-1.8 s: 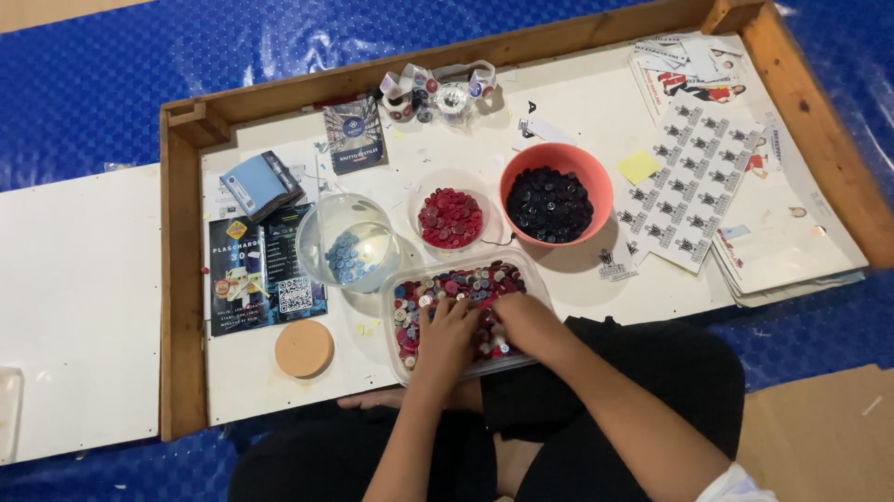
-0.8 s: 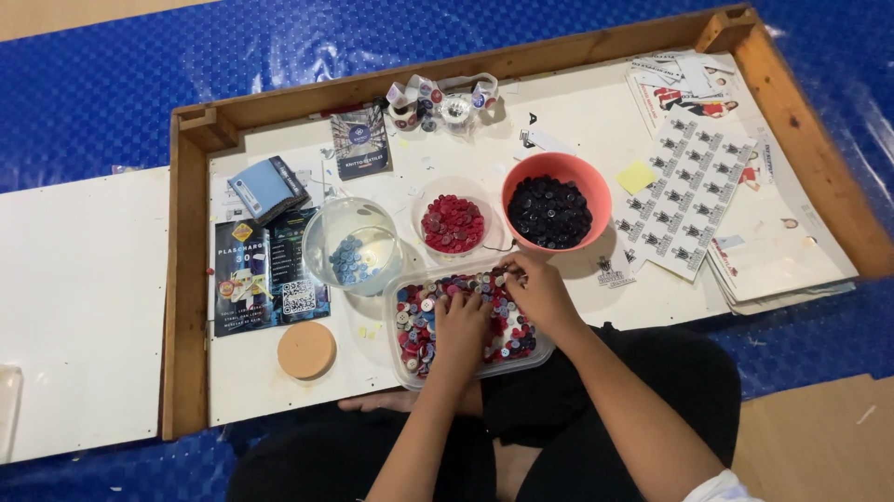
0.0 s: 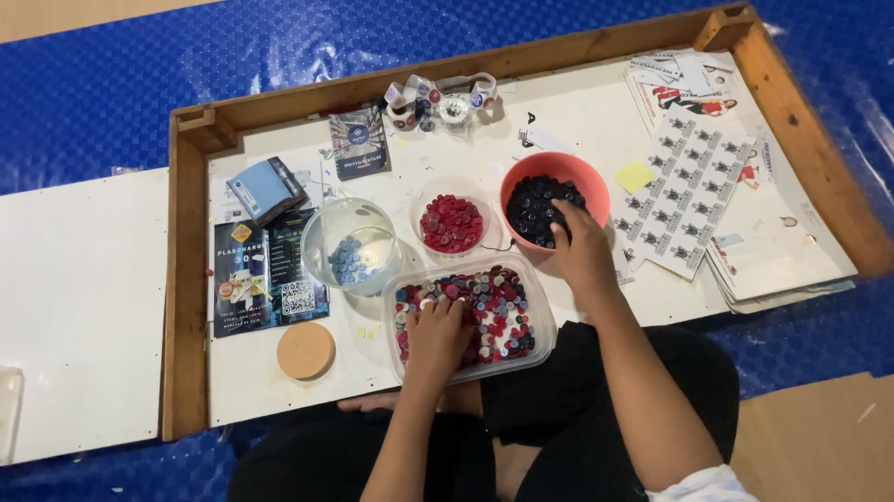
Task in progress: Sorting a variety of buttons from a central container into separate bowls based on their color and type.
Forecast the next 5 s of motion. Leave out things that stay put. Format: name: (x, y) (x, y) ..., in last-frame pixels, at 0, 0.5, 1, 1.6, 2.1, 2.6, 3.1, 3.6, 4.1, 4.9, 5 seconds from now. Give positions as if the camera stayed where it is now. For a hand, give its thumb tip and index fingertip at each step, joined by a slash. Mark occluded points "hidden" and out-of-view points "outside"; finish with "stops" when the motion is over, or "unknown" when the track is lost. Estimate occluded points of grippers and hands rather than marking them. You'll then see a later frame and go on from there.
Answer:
left hand: (467, 330)/(461, 308) (470, 325)/(460, 305) (465, 316)/(456, 304) (464, 291)/(466, 289) (470, 300)/(467, 296) (447, 330)/(447, 323) (445, 322)/(437, 316) (444, 316)/(447, 318) (447, 318)/(454, 313) (468, 319)/(465, 305) (465, 314)/(467, 303)
right hand: (558, 226)/(552, 204) (501, 293)/(499, 288) (481, 301)/(484, 298) (487, 277)/(488, 275) (476, 292)/(473, 282) (475, 289)/(475, 289) (481, 308)/(476, 298) (531, 238)/(522, 227) (503, 265)/(501, 242) (492, 269)/(494, 263) (526, 240)/(527, 240)

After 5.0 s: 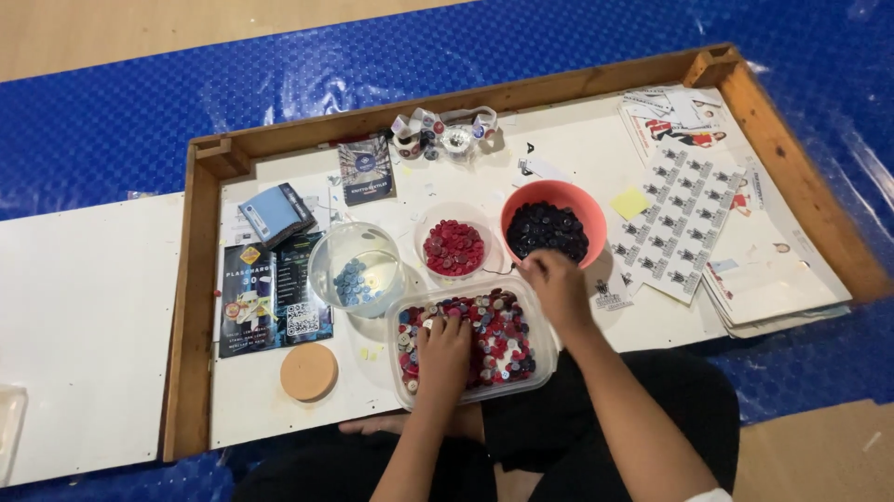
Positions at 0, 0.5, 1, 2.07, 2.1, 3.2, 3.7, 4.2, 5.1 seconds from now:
right hand: (525, 264)/(526, 265) (490, 295)/(488, 291) (539, 255)/(539, 251) (488, 337)/(482, 330) (487, 336)/(482, 329) (489, 331)/(485, 325) (479, 338)/(475, 331) (477, 320)/(473, 317) (500, 312)/(497, 308)

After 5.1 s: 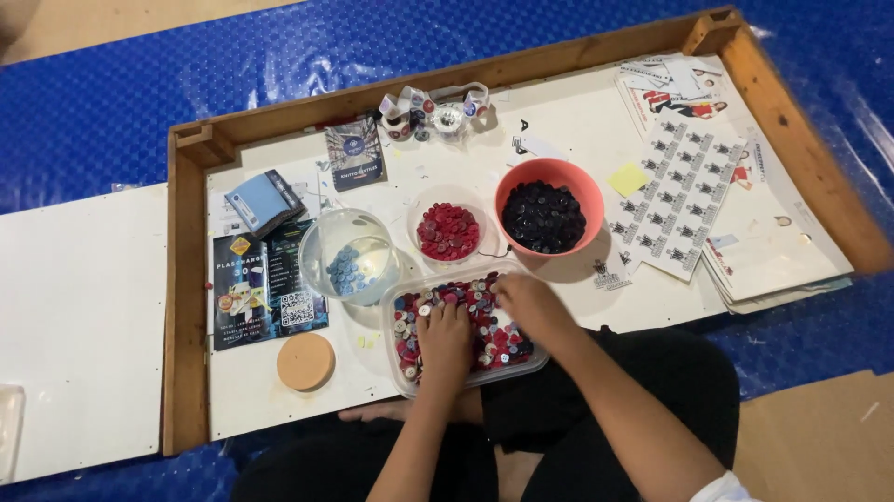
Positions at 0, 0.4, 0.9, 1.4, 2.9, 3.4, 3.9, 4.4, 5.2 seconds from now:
black button: hidden hidden hidden hidden (474, 303) (480, 312) (480, 306) (516, 254) hidden
left hand: (469, 323)/(463, 314) (461, 325)/(462, 314) (472, 316)/(465, 311) (483, 335)/(477, 319) (468, 314)/(466, 305) (475, 319)/(474, 312) (455, 312)/(462, 312) (453, 328)/(445, 324) (457, 339)/(444, 321)
right hand: (498, 295)/(495, 291) (495, 318)/(485, 309) (481, 305)/(478, 296) (521, 288)/(522, 279) (477, 309)/(473, 299) (474, 332)/(472, 311) (471, 325)/(472, 307) (522, 252)/(520, 246) (537, 263)/(528, 251)

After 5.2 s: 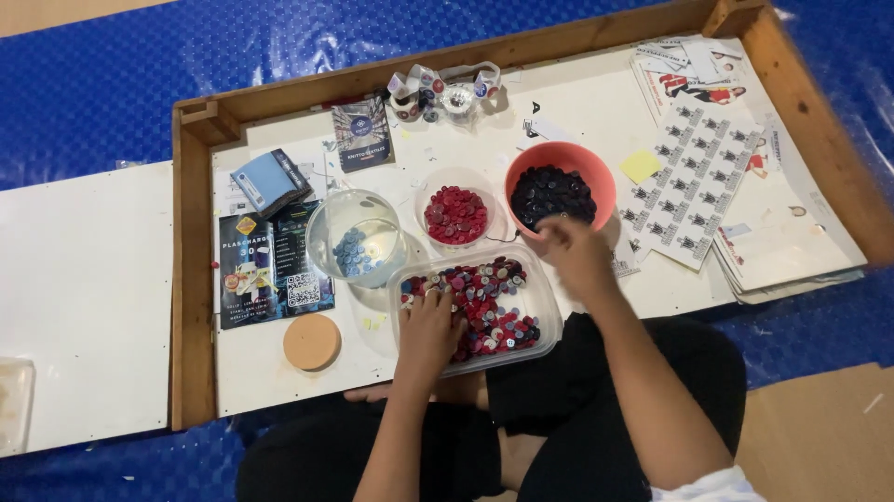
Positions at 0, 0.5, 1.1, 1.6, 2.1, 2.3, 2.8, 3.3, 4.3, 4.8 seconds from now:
left hand: (464, 322)/(451, 304) (458, 317)/(451, 295) (460, 322)/(451, 304) (469, 306)/(456, 297) (473, 304)/(463, 300) (474, 310)/(465, 301) (466, 323)/(470, 309) (471, 326)/(467, 308) (466, 320)/(458, 308) (468, 321)/(457, 308)
right hand: (547, 247)/(538, 234) (492, 321)/(485, 318) (501, 293)/(495, 289) (492, 283)/(482, 273) (496, 279)/(493, 274) (529, 242)/(528, 234) (502, 308)/(497, 295) (496, 306)/(500, 300) (493, 304)/(494, 288) (526, 246)/(522, 235)

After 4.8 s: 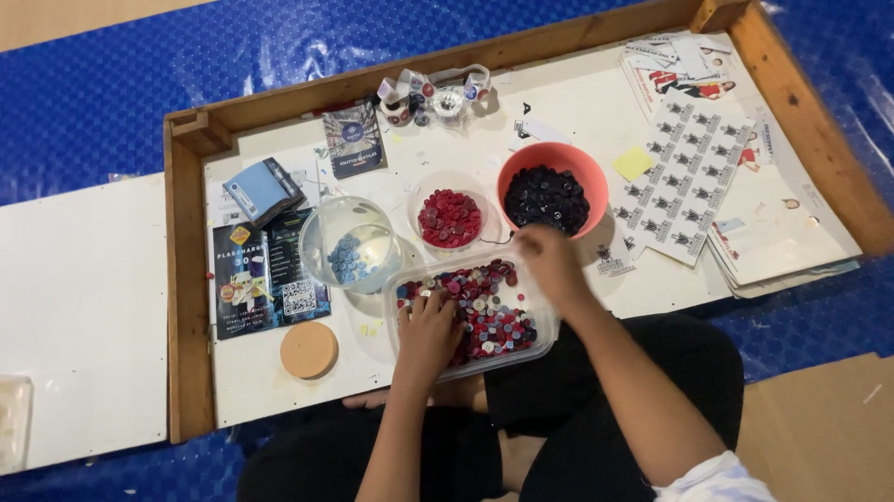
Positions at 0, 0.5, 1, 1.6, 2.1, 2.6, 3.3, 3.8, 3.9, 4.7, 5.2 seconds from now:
left hand: (462, 326)/(451, 314) (472, 344)/(459, 300) (483, 335)/(486, 326) (490, 343)/(493, 325) (494, 332)/(495, 327) (470, 311)/(471, 309) (466, 309)/(457, 317) (477, 327)/(477, 315) (474, 326)/(476, 314) (482, 328)/(474, 321) (478, 341)/(468, 322)
right hand: (518, 249)/(514, 238) (517, 313)/(514, 314) (503, 302)/(498, 298) (544, 221)/(539, 212) (508, 266)/(501, 255) (478, 310)/(472, 301) (520, 240)/(522, 237) (516, 324)/(519, 330) (510, 328)/(514, 335) (540, 226)/(534, 215) (517, 315)/(517, 312)

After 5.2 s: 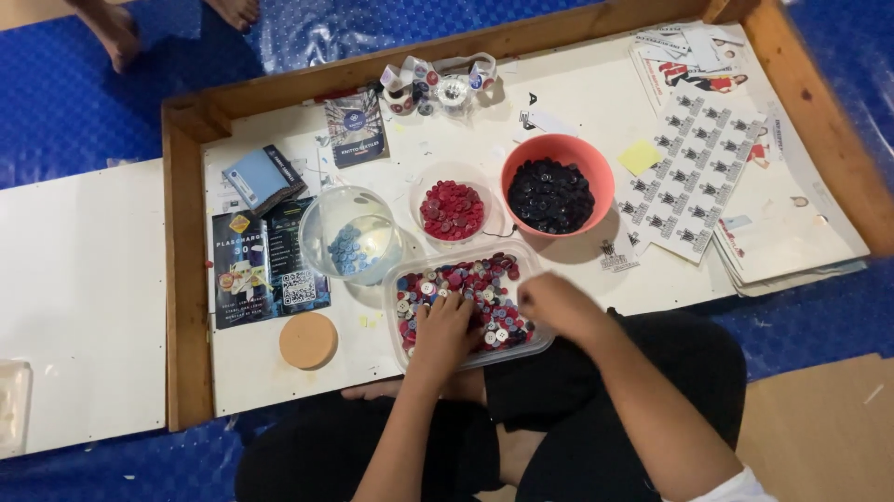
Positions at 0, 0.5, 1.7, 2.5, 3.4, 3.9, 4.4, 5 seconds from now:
dark glossy button: hidden hidden hidden (513, 290) (561, 217) stops
left hand: (480, 335)/(470, 316) (469, 328)/(470, 312) (471, 326)/(471, 312) (476, 326)/(479, 308) (497, 317)/(498, 312) (479, 308)/(485, 291) (466, 296)/(466, 275) (482, 299)/(474, 287)
right hand: (521, 309)/(520, 307) (512, 331)/(511, 326) (532, 244)/(528, 232) (502, 305)/(500, 299) (515, 259)/(514, 252) (508, 319)/(506, 311) (507, 321)/(495, 309) (478, 291)/(472, 284)

